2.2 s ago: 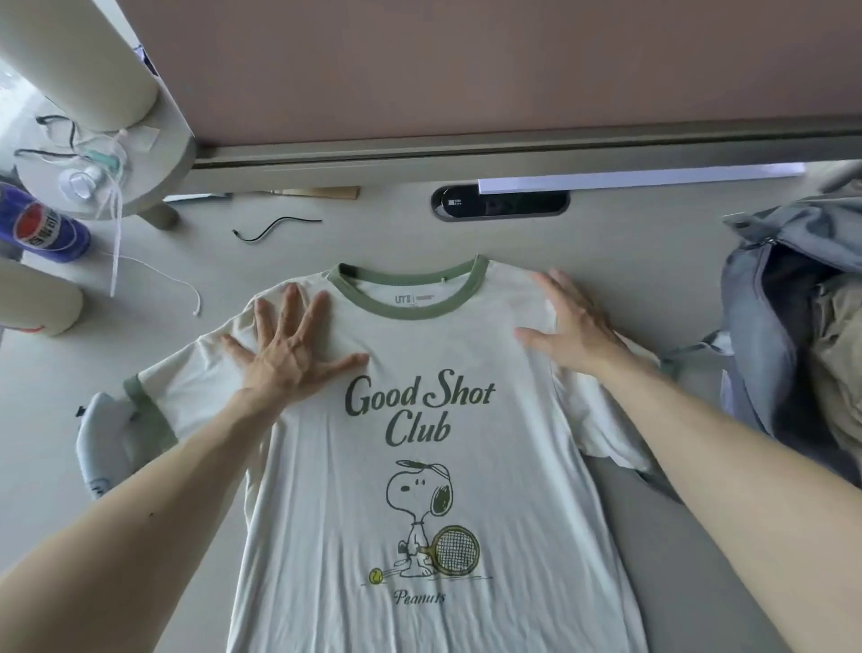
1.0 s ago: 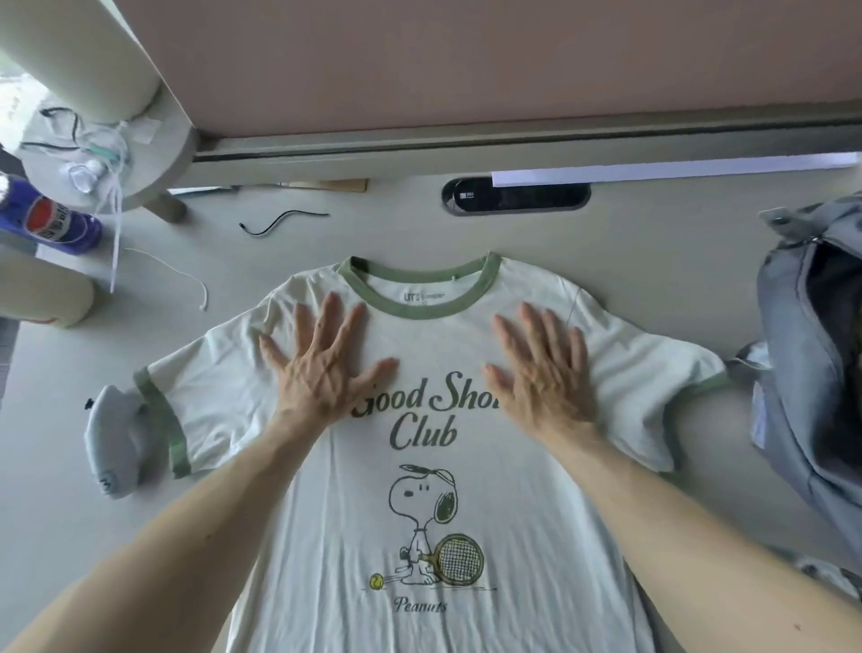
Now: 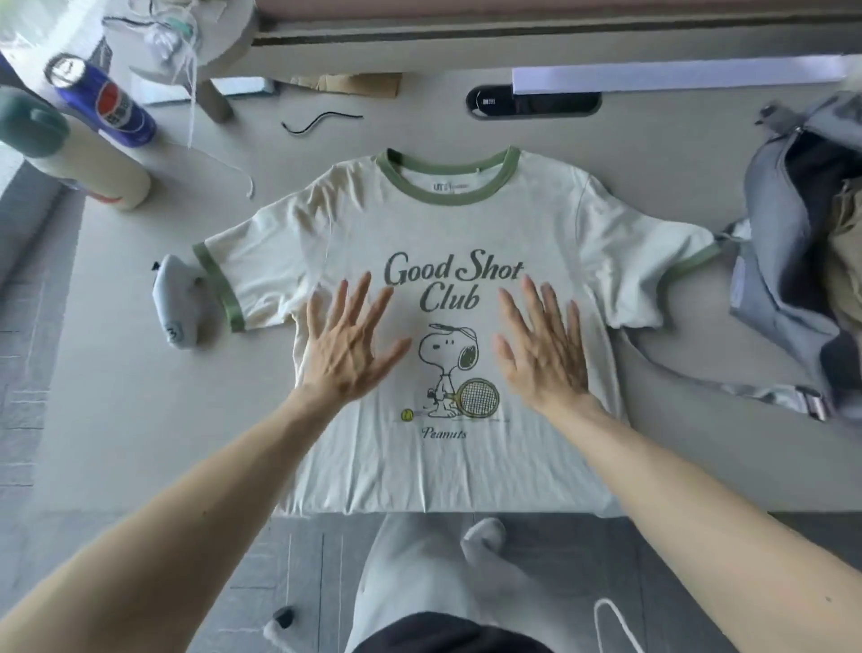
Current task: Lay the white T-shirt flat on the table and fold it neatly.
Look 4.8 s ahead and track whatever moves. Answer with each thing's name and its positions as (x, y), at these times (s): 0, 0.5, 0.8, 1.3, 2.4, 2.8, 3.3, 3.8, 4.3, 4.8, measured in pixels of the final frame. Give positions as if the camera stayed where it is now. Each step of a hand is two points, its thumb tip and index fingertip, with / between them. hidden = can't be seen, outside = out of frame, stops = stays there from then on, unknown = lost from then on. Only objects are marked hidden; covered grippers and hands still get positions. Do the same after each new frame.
white Snoopy T-shirt with green trim: (450, 330) (450, 330) (450, 330) (458, 328) (444, 303) (445, 308) (449, 312) (456, 327) (469, 326) (493, 323)
left hand: (409, 336)/(387, 282) (391, 433)/(350, 377) (357, 421)/(323, 401) (253, 281)/(236, 308) (253, 282)/(254, 201) (297, 295)/(324, 214) (327, 235)/(332, 213) (351, 252)/(338, 214) (483, 240)/(472, 227) (666, 273)/(671, 259)
right hand: (503, 339)/(506, 293) (546, 428)/(561, 383) (540, 427)/(558, 393) (386, 345)/(387, 291) (302, 283)/(294, 219) (325, 259)/(321, 193) (389, 236)/(387, 211) (390, 304)/(380, 268) (610, 283)/(613, 282) (653, 302)/(664, 318)

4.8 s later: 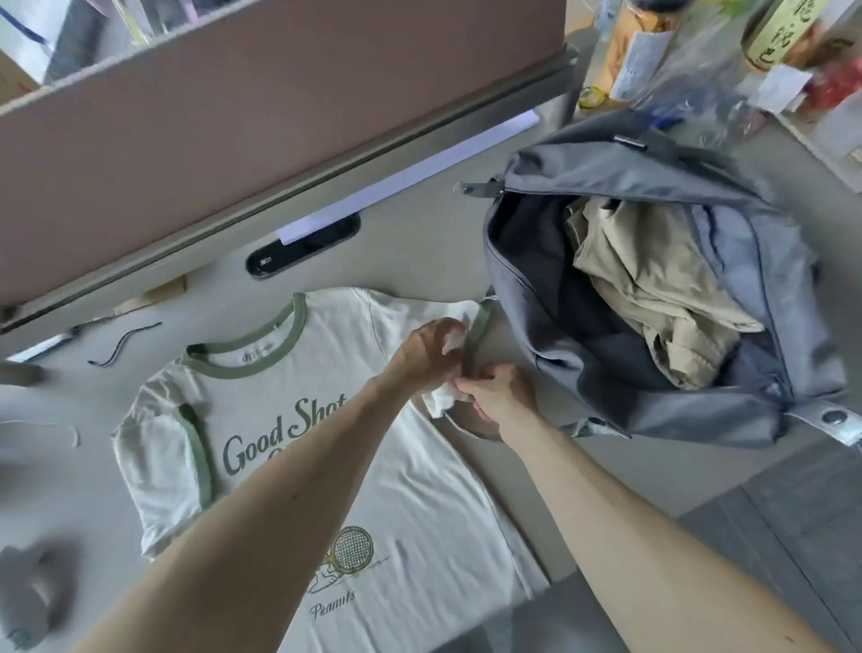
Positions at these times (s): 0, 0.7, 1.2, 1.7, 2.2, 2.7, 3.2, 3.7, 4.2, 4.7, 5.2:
white Snoopy T-shirt with green trim: (323, 471) (344, 475) (322, 481) (310, 484) (320, 479) (310, 486) (310, 486) (310, 486) (309, 502) (315, 524) (301, 636)
left hand: (457, 351)/(462, 331) (466, 356)/(447, 300) (382, 306)/(383, 311) (322, 323)/(324, 325) (381, 313)/(374, 317) (368, 333)/(371, 317) (369, 458)/(342, 398) outside outside outside outside
right hand: (453, 385)/(470, 393) (453, 399)/(434, 372) (417, 416)/(414, 396) (376, 432)/(367, 421) (399, 468)/(397, 423) (403, 472)/(399, 427) (400, 502)/(401, 439) (491, 593)/(502, 533) (516, 605)/(555, 592) (508, 608)/(541, 628) outside/(528, 638)

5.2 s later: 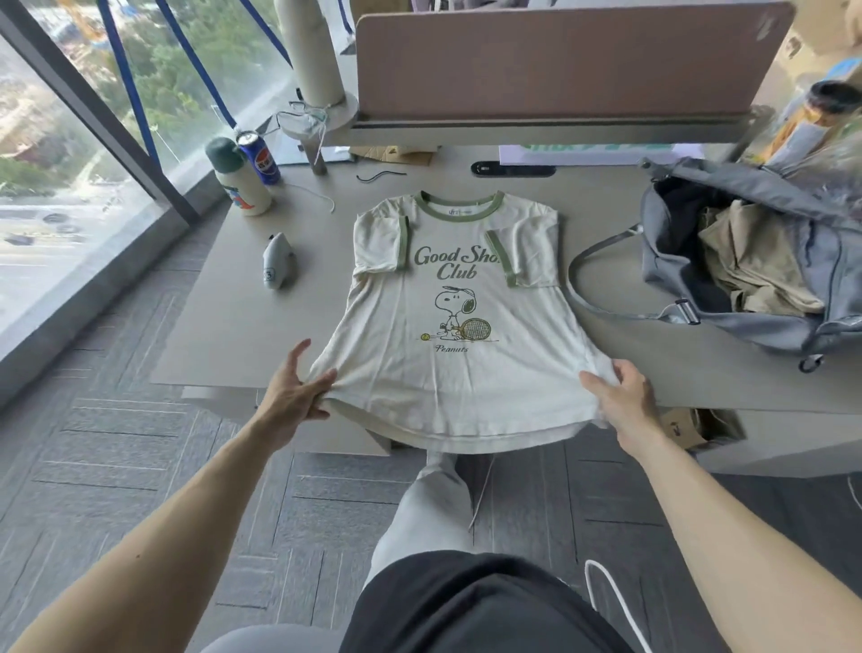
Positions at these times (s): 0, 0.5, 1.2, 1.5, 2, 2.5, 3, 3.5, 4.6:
white Snoopy T-shirt with green trim: (458, 316) (461, 283) (457, 239) (458, 238) (458, 241) (457, 252) (457, 252) (463, 259) (460, 302)
left hand: (338, 377)/(319, 345) (331, 276)/(335, 282) (360, 197)/(363, 197) (367, 195)/(369, 193) (383, 198)/(372, 188) (406, 224)/(402, 208) (404, 272)/(402, 254) (391, 281)/(377, 260) (425, 309)/(420, 283)
right hand: (581, 372)/(594, 372) (594, 279)/(601, 281) (559, 193)/(561, 190) (557, 186)/(560, 182) (548, 187)/(565, 184) (513, 225)/(521, 212) (505, 264)/(515, 253) (512, 276)/(522, 259) (478, 313)/(485, 295)

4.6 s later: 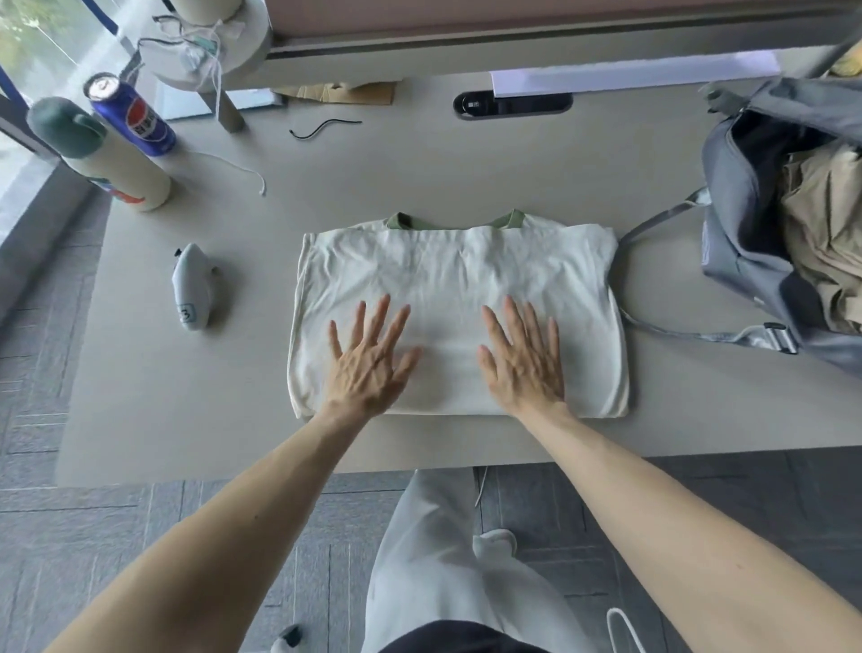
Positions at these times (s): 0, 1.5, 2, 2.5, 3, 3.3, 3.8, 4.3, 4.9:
white Snoopy T-shirt with green trim: (458, 320) (458, 320) (470, 317) (523, 304) (528, 315) stops
left hand: (414, 349)/(401, 306) (321, 308)/(289, 306) (350, 343)/(349, 323) (533, 324)/(535, 254) (558, 369)/(547, 337) (552, 414)/(553, 352) (585, 383)/(590, 385) (558, 347)/(560, 323) (504, 398)/(472, 328)
right hand: (488, 348)/(492, 312) (449, 320)/(446, 279) (420, 334)/(421, 292) (540, 256)/(495, 271) (578, 329)/(583, 310) (575, 274)/(599, 257) (589, 276)/(595, 276) (583, 306)/(580, 263) (580, 379)/(572, 326)

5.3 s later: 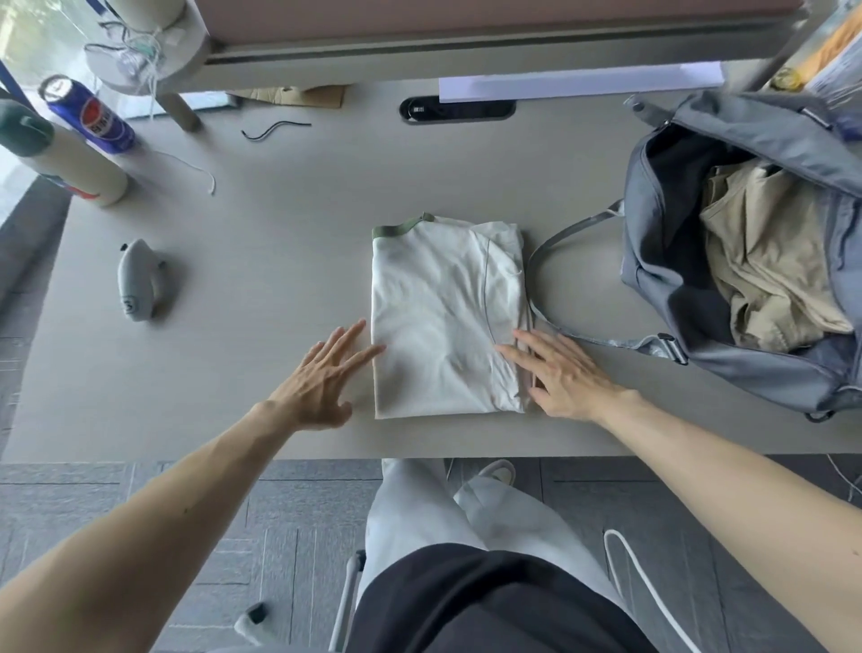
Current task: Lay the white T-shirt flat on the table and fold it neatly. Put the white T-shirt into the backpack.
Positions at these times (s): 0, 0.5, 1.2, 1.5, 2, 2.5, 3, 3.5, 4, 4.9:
white Snoopy T-shirt with green trim: (447, 318) (448, 309) (439, 256) (439, 264) (444, 268) (444, 268) (442, 271) (426, 94) outside (824, 221)
left hand: (351, 405)/(380, 341) (384, 359)/(412, 347) (377, 221)/(372, 258) (368, 236)/(366, 264) (429, 264)/(436, 246) (423, 264)/(402, 232) (421, 278)/(413, 272) (378, 69)/(416, 52) outside (782, 244)/(858, 142)
right hand: (530, 390)/(499, 342) (530, 375)/(487, 347) (485, 217)/(495, 250) (495, 231)/(506, 263) (455, 255)/(457, 237) (479, 247)/(489, 228) (432, 265)/(481, 230) (419, 79)/(448, 43) outside outside

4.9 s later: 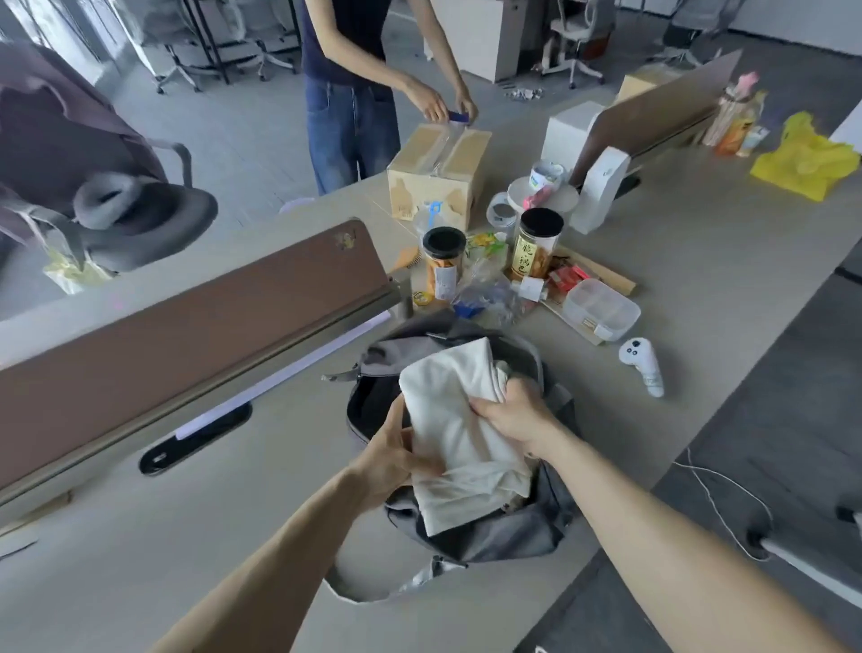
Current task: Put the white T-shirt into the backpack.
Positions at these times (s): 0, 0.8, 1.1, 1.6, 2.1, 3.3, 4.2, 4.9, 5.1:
white Snoopy T-shirt with green trim: (458, 434) (462, 448) (480, 434) (484, 440) (493, 419) (515, 405) (493, 436) stops
gray backpack: (465, 444) (465, 444) (465, 444) (473, 432) (478, 416) (501, 403) (490, 406) (479, 444) (479, 450)
left hand: (436, 480)/(432, 396) (465, 483)/(419, 421) (484, 468)/(444, 412) (485, 465)/(436, 426) (497, 448)/(471, 399) (559, 425)/(541, 390) (370, 414)/(364, 401) (349, 464)/(315, 450) (246, 488)/(208, 468)
right hand: (461, 397)/(480, 397) (472, 431)/(485, 426) (493, 414)/(511, 413) (510, 391)/(519, 373) (549, 335)/(575, 346) (572, 332)/(601, 341) (558, 332)/(580, 352) (479, 383)/(486, 379) (402, 371)/(397, 348)

